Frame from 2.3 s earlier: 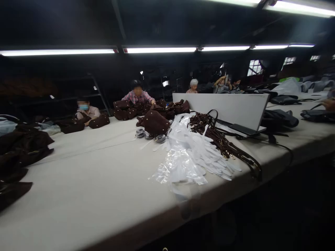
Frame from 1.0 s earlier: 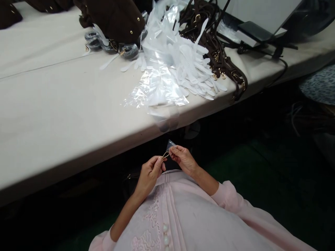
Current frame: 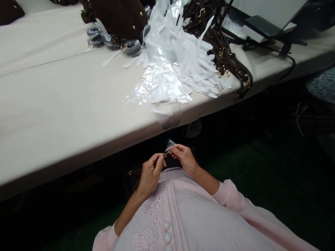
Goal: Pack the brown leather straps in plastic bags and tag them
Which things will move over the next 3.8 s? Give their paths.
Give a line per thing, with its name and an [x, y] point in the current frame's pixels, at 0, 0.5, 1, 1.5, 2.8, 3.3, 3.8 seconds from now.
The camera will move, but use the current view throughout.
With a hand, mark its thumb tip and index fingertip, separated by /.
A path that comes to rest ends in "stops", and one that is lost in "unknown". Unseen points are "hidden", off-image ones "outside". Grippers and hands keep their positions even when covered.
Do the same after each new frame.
left hand: [163, 157]/[167, 158] [160, 156]/[164, 157] [162, 156]/[165, 158] [165, 154]/[164, 148] [166, 158]/[165, 149] [166, 158]/[165, 148] [166, 155]/[166, 151]
right hand: [170, 147]/[170, 150] [169, 148]/[168, 150] [170, 147]/[170, 150] [166, 151]/[165, 153] [167, 154]/[164, 155] [167, 157]/[163, 153] [168, 157]/[164, 160]

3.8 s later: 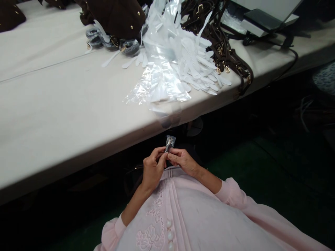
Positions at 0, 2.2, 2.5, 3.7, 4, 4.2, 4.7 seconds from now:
brown leather strap with gold clasps: [168, 148] hidden [149, 162] [166, 156] [163, 155] stops

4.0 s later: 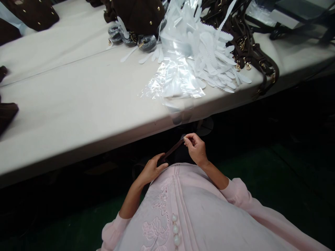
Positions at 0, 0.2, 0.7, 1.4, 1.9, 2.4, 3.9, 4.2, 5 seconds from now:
brown leather strap with gold clasps: [172, 149] [169, 149] [170, 148] [177, 146] [173, 147] [172, 146] [171, 148] [172, 143] [171, 140]
long clear plastic sleeve: [184, 138] [185, 137] [180, 139] [188, 134] [180, 139] [179, 140] [175, 141] [174, 138] [174, 135]
left hand: [167, 164]/[166, 153] [161, 162]/[163, 156] [166, 154]/[166, 154] [167, 153]/[171, 153] [169, 152]/[169, 155] [167, 149]/[164, 156] [171, 146]/[170, 146] [169, 145]/[168, 143] [170, 143]/[168, 137]
right hand: [185, 138]/[185, 139] [187, 136]/[187, 136] [183, 141]/[180, 141] [190, 133]/[191, 133] [185, 140]/[181, 140] [183, 140]/[181, 141] [175, 148]/[172, 149] [174, 148]/[170, 148] [174, 145]/[172, 147]

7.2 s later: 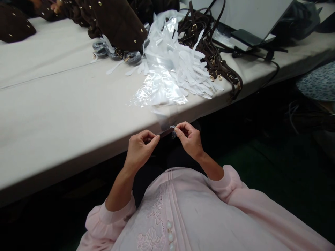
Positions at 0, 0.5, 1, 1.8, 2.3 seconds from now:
brown leather strap with gold clasps: [165, 133] [170, 121] [152, 123] [135, 111] [148, 109]
long clear plastic sleeve: [173, 132] [184, 121] [161, 135] [151, 123] [163, 118]
left hand: [161, 136]/[158, 142] [157, 131]/[157, 138] [154, 122]/[144, 132] [128, 117]/[133, 130] [142, 121]/[144, 129]
right hand: [176, 128]/[176, 130] [189, 110]/[190, 112] [155, 118]/[158, 120] [146, 91]/[151, 95] [161, 85]/[164, 91]

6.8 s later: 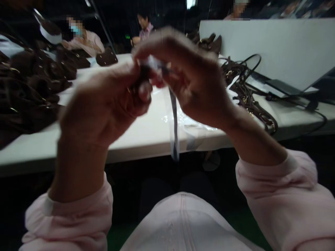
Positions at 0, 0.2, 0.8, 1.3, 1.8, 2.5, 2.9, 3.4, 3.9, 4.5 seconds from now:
brown leather strap with gold clasps: [169, 87] [154, 128] [162, 145] [163, 144] [167, 147] [166, 149] [162, 153] [165, 152] [162, 153] [169, 156]
long clear plastic sleeve: [174, 122] [177, 151] [166, 147] [166, 146] [169, 150] [168, 152] [165, 156] [168, 154] [165, 155] [169, 155]
left hand: [132, 66]/[146, 69] [148, 111]/[162, 126] [161, 148]/[166, 156] [146, 127]/[149, 122] [155, 130]/[156, 127] [154, 132]/[155, 127] [156, 137]/[153, 131] [163, 147]/[162, 140] [161, 146]/[160, 138] [169, 167]/[174, 164]
right hand: [175, 57]/[144, 55] [171, 120]/[150, 115] [170, 145]/[158, 134] [167, 153]/[163, 157] [171, 154]/[165, 160] [173, 156]/[165, 164] [169, 161]/[162, 170] [176, 156]/[168, 167] [173, 159]/[164, 170] [174, 158]/[172, 167]

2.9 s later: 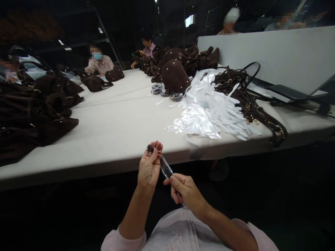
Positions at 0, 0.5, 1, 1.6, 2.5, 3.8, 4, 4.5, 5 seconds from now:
brown leather strap with gold clasps: [163, 165] [165, 165] [163, 166] [170, 169] [148, 164] [159, 169] [159, 179] [143, 150] [149, 149]
long clear plastic sleeve: [166, 169] [168, 167] [166, 168] [170, 168] [152, 162] [161, 168] [160, 179] [145, 148] [152, 154]
left hand: [157, 149]/[154, 143] [164, 159]/[163, 152] [162, 159]/[160, 151] [170, 180]/[176, 177] [145, 176]/[155, 162] [159, 177]/[161, 169] [161, 188]/[159, 197] [134, 154]/[149, 145] [151, 154]/[153, 142]
right hand: [170, 174]/[164, 184] [176, 170]/[169, 182] [173, 173]/[165, 185] [174, 172]/[173, 181] [166, 164]/[162, 166] [163, 172]/[164, 167] [162, 174]/[165, 174] [158, 163]/[156, 154] [161, 171]/[155, 168]

